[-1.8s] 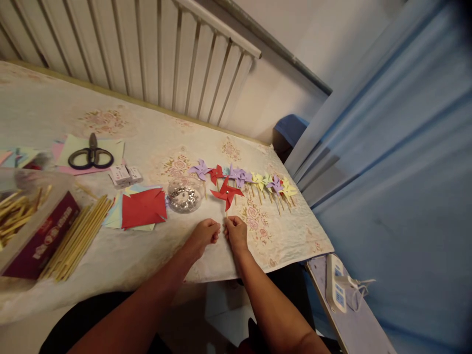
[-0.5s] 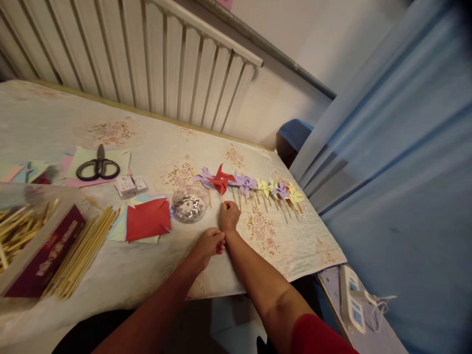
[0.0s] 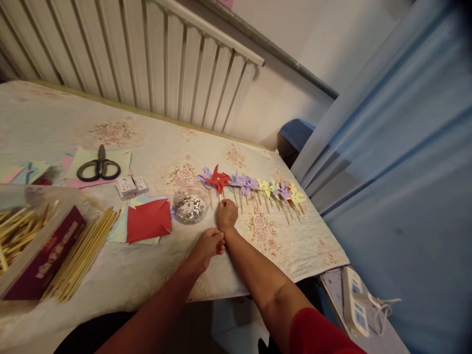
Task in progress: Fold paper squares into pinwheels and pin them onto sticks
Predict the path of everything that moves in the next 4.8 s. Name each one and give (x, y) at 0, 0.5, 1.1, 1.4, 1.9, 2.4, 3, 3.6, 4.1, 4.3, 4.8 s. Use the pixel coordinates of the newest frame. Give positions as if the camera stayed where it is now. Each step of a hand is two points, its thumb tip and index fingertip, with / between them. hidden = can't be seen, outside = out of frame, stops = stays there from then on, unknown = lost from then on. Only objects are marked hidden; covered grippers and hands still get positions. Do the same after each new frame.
left hand: (227, 234)/(222, 238) (225, 236)/(222, 238) (226, 236)/(222, 238) (225, 236)/(222, 238) (225, 236)/(222, 238) (226, 235)/(222, 238) (226, 235)/(223, 238) (220, 241)/(217, 245) (191, 254)/(193, 259) (191, 253)/(190, 257) (191, 251)/(190, 254)
right hand: (223, 203)/(219, 204) (222, 202)/(219, 202) (221, 202)/(219, 201) (220, 202)/(219, 201) (221, 201)/(219, 201) (228, 203)/(223, 200) (234, 225)/(228, 222) (229, 224)/(223, 222) (228, 227)/(221, 225) (228, 231)/(221, 228) (228, 239)/(222, 237)

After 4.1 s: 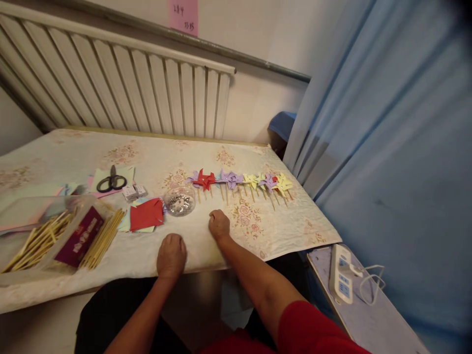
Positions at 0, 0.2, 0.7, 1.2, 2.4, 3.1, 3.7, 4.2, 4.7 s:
left hand: (181, 239)/(183, 243) (180, 239)/(182, 242) (181, 238)/(182, 241) (181, 237)/(181, 241) (170, 244)/(173, 246) (124, 239)/(127, 240) (131, 233)/(134, 233) (133, 231)/(136, 230) (130, 225)/(133, 228)
right hand: (214, 217)/(209, 216) (215, 220)/(208, 219) (214, 227)/(209, 226) (216, 231)/(210, 230) (218, 233)/(212, 233) stops

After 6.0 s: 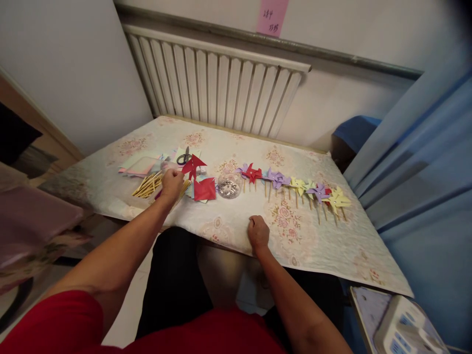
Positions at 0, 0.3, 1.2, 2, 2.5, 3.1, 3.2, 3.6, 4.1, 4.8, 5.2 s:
red paper square with slit corners: hidden (187, 166) (223, 186) (247, 222) (250, 223) (247, 221) stops
right hand: (254, 221)/(249, 220) (254, 221)/(249, 220) (255, 221)/(249, 219) (255, 219)/(254, 222) (261, 226)/(258, 217) (243, 242)/(248, 223) (244, 244)/(250, 225) (250, 237)/(254, 221) (235, 233)/(238, 216) (237, 226)/(241, 211) (242, 233)/(246, 217)

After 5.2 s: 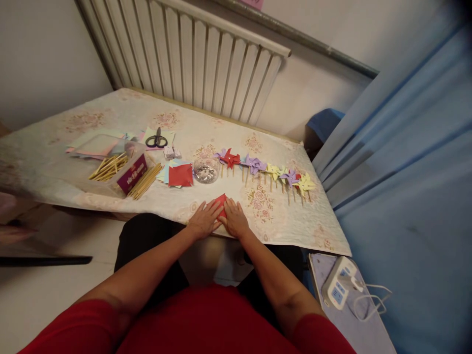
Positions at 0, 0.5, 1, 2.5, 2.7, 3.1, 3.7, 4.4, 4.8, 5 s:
left hand: (221, 221)/(224, 208) (221, 225)/(222, 207) (206, 214)/(208, 200) (227, 211)/(228, 200) (226, 212)/(227, 201) (223, 216)/(226, 205) stops
right hand: (218, 217)/(223, 202) (223, 224)/(228, 209) (230, 230)/(234, 215) (220, 234)/(225, 215) (223, 235)/(227, 217) (214, 228)/(220, 208) (226, 230)/(232, 213) (212, 217)/(215, 203) (214, 214)/(218, 200) (214, 212)/(218, 198)

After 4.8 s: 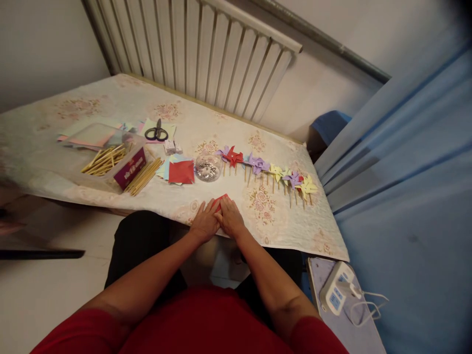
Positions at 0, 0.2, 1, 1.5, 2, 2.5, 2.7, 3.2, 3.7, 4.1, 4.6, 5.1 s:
red paper square with slit corners: (221, 204) (219, 204) (224, 206) (225, 208) (225, 208) (225, 208) (225, 208) (225, 208) (224, 209) (223, 203) (224, 196) (224, 191)
left hand: (222, 219)/(225, 206) (222, 219)/(225, 207) (222, 219)/(224, 208) (217, 223)/(219, 208) (208, 218)/(208, 205) (209, 200)/(213, 193) (214, 192)/(220, 190) (221, 189)/(222, 193) (220, 198)/(220, 201) (223, 195)/(221, 195) (223, 189)/(223, 188) (223, 185)/(222, 185)
right hand: (214, 214)/(219, 199) (215, 212)/(219, 197) (218, 226)/(224, 208) (223, 232)/(229, 214) (229, 241)/(232, 222) (220, 232)/(223, 213) (221, 235)/(222, 216) (242, 216)/(244, 211) (236, 209)/(238, 213) (236, 202)/(238, 206) (241, 199)/(240, 201) (230, 195)/(231, 193)

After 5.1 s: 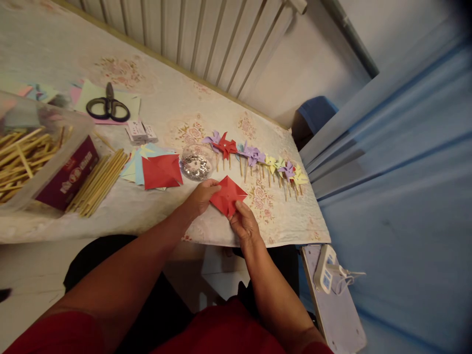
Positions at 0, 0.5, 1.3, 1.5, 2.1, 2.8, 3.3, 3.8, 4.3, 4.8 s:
red paper square with slit corners: (228, 197) (231, 200) (238, 194) stops
left hand: (224, 188)/(221, 187) (226, 188)/(223, 189) (228, 207)/(231, 210) (227, 206)/(232, 208) (228, 204)/(230, 206) (229, 204)/(229, 207) (230, 200)/(228, 204) stops

